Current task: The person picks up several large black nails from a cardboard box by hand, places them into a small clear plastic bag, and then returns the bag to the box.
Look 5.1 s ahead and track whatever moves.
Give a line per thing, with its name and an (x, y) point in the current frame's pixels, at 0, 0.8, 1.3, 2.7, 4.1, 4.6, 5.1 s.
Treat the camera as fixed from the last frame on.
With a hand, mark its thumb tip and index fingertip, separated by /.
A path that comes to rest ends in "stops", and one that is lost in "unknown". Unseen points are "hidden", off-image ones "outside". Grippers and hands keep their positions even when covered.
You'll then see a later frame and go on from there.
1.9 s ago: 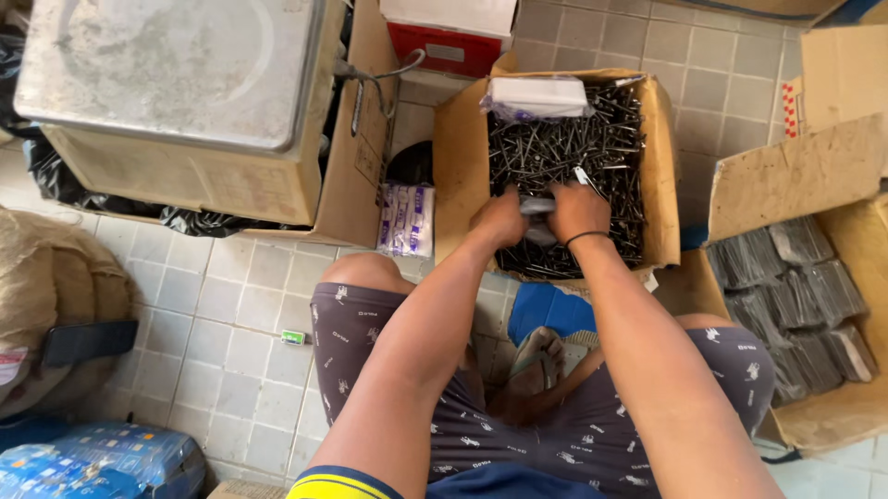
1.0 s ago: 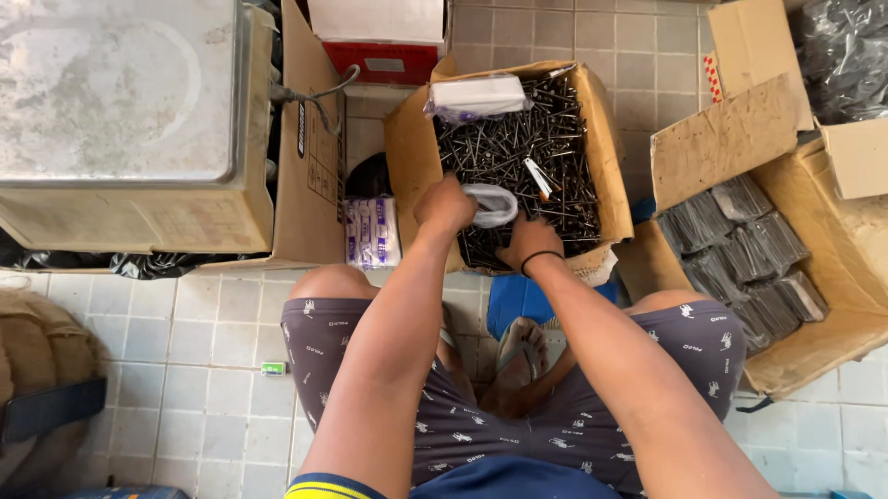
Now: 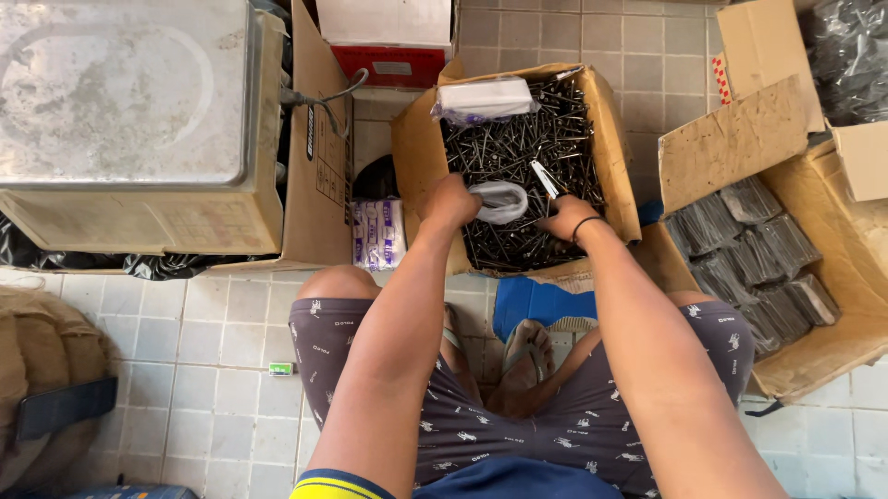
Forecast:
small clear plastic bag: (499, 202) (511, 214) (522, 225) stops
bunch of large black nails: (549, 212) (549, 152) (540, 138) (495, 177) (522, 148) (540, 156) (526, 143)
left hand: (477, 199)/(464, 192) (547, 166)/(535, 162) (510, 182)/(503, 171) (512, 115)/(517, 129) (512, 151)/(514, 162) (534, 165)/(543, 186) (522, 152)/(532, 159)
right hand: (533, 223)/(544, 214) (527, 168)/(536, 156) (530, 132)/(533, 135) (471, 187)/(473, 188) (532, 122)/(536, 136) (547, 129)/(568, 125) (542, 122)/(538, 142)

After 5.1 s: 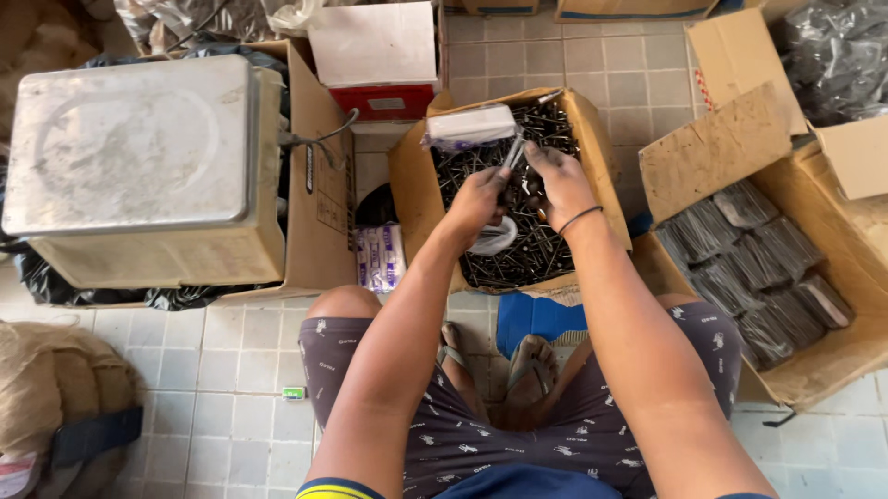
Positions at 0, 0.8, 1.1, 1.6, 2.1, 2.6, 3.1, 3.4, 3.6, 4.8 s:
small clear plastic bag: (495, 236) (495, 236) (495, 236) (477, 235) (472, 227) (475, 224) (487, 212) (489, 222) (491, 222) (498, 217)
bunch of large black nails: (511, 161) (505, 165) (517, 163) (485, 205) (480, 217) hidden hidden hidden hidden hidden
left hand: (507, 170)/(519, 176) (508, 187)/(505, 196) (513, 214)/(499, 190) (464, 231)/(458, 224) (459, 220)/(464, 215) (468, 212)/(463, 195) (482, 202)/(477, 199) (487, 210)/(475, 196) (486, 220)/(468, 202) (481, 197)/(475, 197)
right hand: (521, 140)/(522, 159) (498, 165)/(507, 174) (509, 158)/(514, 166) (480, 209)/(488, 210) (491, 220)/(494, 225) (504, 223)/(495, 220) (510, 212)/(507, 213) (511, 215)/(511, 212) (519, 214)/(519, 220) (546, 258)/(550, 245)

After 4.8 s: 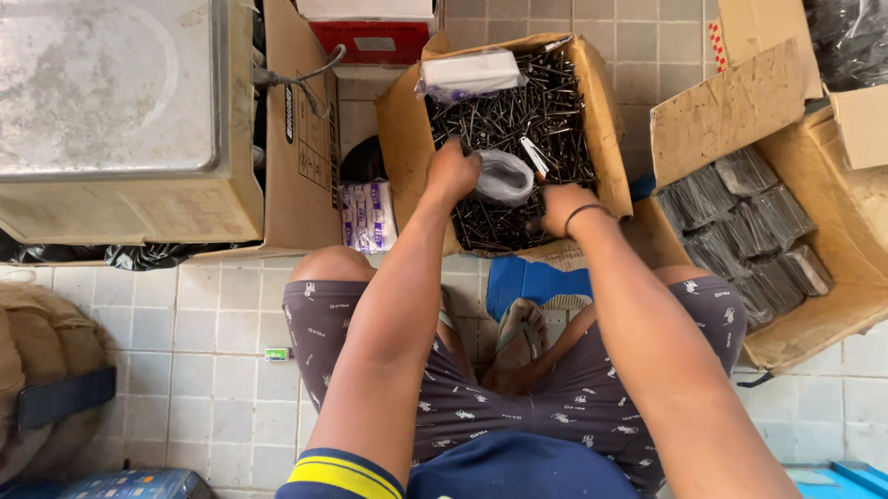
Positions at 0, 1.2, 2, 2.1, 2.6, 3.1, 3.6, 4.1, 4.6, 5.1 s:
bunch of large black nails: hidden (525, 202) (568, 169) (570, 167) (540, 146) (535, 156) (534, 148) (515, 111) (461, 95) (524, 104)
left hand: (476, 155)/(468, 154) (465, 148)/(457, 145) (466, 152)/(451, 142) (468, 143)/(451, 130) (546, 141)/(543, 144) (547, 142)/(551, 158) (553, 167)/(547, 170) (528, 129)/(530, 124) (474, 79)/(455, 89) (540, 98)/(562, 84)
right hand: (540, 222)/(544, 208) (524, 212)/(532, 223) (565, 176)/(571, 175) (563, 172)/(571, 170) (542, 157)/(528, 146) (535, 154)/(528, 147) (514, 95)/(533, 91) (550, 79)/(521, 76) (494, 140)/(506, 138) (534, 130)/(531, 122)

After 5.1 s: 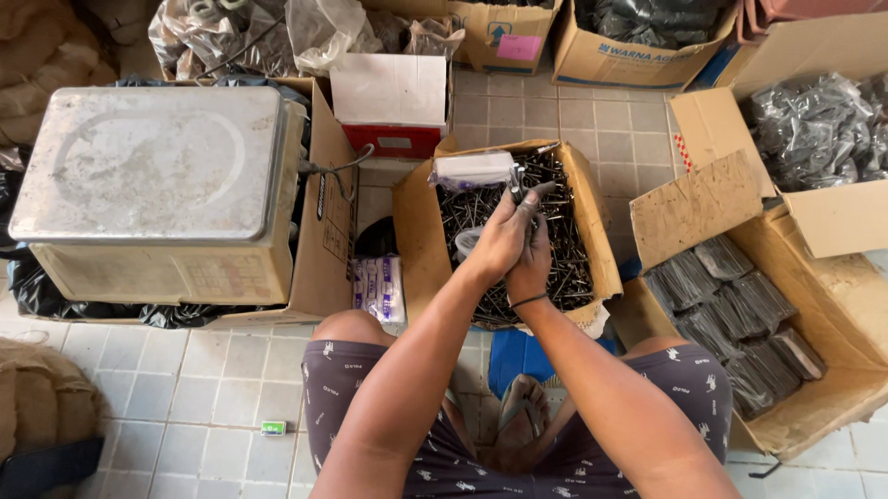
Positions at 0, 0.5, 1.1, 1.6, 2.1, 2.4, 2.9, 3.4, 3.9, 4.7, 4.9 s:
small clear plastic bag: (470, 245) (470, 245) (470, 245) (470, 245) (470, 245) (470, 245) (470, 245) (470, 245) (491, 260) (487, 260) (499, 252)
bunch of large black nails: (520, 198) (523, 195) (491, 216) (496, 217) (514, 206) (524, 217) (517, 196) (524, 204) (498, 237) hidden hidden
left hand: (534, 194)/(551, 184) (539, 193)/(548, 191) (477, 184)/(488, 158) (481, 189)/(470, 156) (512, 191)/(504, 201) (517, 199)/(509, 245) (492, 192)/(508, 231) (512, 197)/(508, 219) (473, 247)/(466, 240) (490, 249)/(480, 238) (486, 245)/(482, 233)
right hand: (529, 219)/(527, 212) (548, 200)/(518, 217) (517, 205)/(503, 226) (524, 206)/(505, 223) (526, 193)/(528, 206) (535, 187)/(538, 201) (512, 197)/(518, 207) (514, 201)/(514, 206) (493, 243)/(499, 241) (504, 265)/(504, 259) (520, 243)/(521, 244)

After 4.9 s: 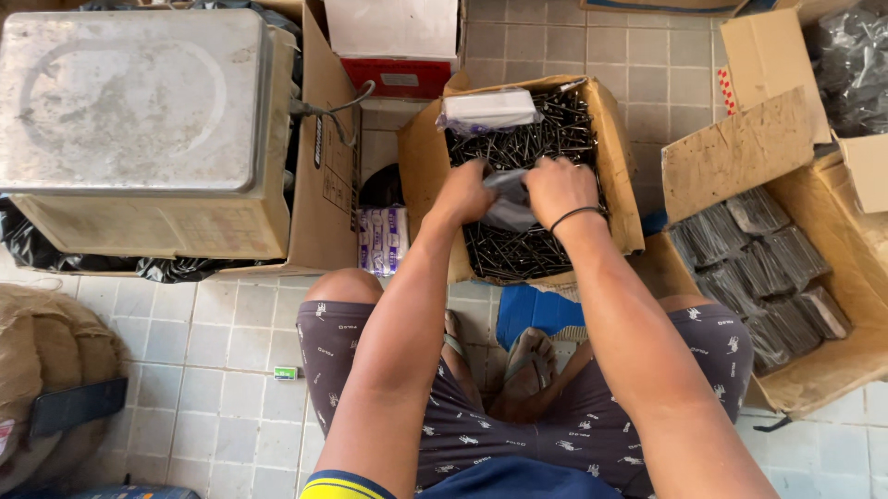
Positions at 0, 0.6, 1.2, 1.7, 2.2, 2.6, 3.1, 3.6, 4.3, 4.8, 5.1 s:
small clear plastic bag: (509, 200) (497, 196) (486, 179) (483, 177) (491, 187) (484, 199) stops
bunch of large black nails: hidden hidden hidden (527, 228) (574, 207) (604, 179) (574, 155) (568, 147) (576, 153) (555, 142) (563, 158)
left hand: (496, 190)/(492, 177) (474, 174)/(470, 167) (439, 153)/(440, 150) (446, 153)/(448, 148) (477, 163)/(476, 157) (488, 124)/(468, 127) (570, 166)/(567, 181) (562, 174)/(558, 170) (557, 161)/(556, 180) (533, 170)/(533, 162) (560, 185)/(555, 162)
right hand: (534, 188)/(535, 190) (499, 258)/(530, 219) (515, 249)/(526, 229) (521, 242)/(523, 235) (565, 210)/(570, 207) (597, 175)/(597, 183) (568, 136)/(564, 146) (582, 125)/(564, 151) (616, 119)/(612, 118) (558, 130)/(545, 145) (576, 128)/(567, 139)

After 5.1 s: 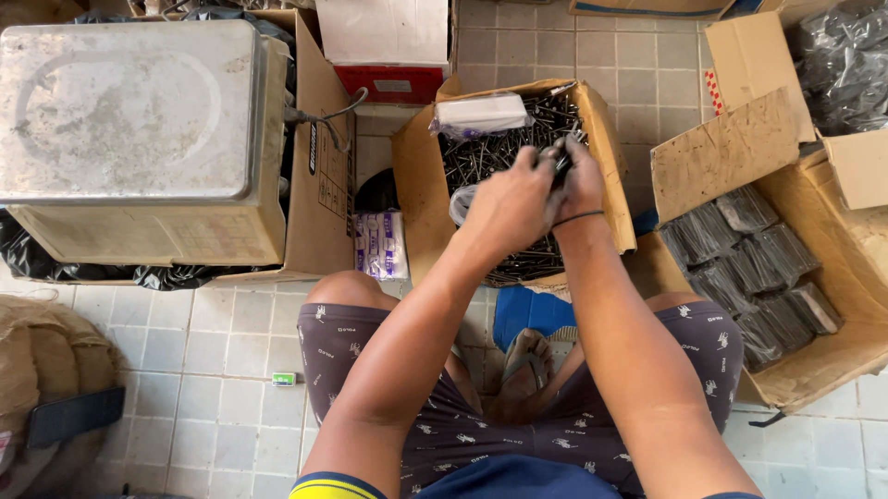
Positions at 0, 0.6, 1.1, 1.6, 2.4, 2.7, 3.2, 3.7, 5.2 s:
small clear plastic bag: (463, 204) (463, 204) (463, 204) (463, 204) (496, 205) (515, 203) (491, 198) (485, 202) (483, 186)
bunch of large black nails: (556, 162) (551, 150) (528, 171) (529, 165) (530, 177) (549, 160) (512, 159) hidden hidden
left hand: (554, 189)/(548, 167) (476, 107)/(507, 110) (469, 131)/(509, 135) (486, 122)/(510, 132) (468, 197)/(463, 187) (500, 179)/(491, 179) (492, 162)/(485, 159) (489, 173)/(495, 157) (466, 160)/(466, 144)
right hand: (568, 133)/(559, 144) (586, 119)/(548, 115) (560, 128)/(543, 129) (535, 140)/(533, 142) (521, 167)/(513, 163) (547, 148)/(547, 141) (502, 166)/(506, 160) (507, 190)/(504, 186) (519, 220)/(527, 202)

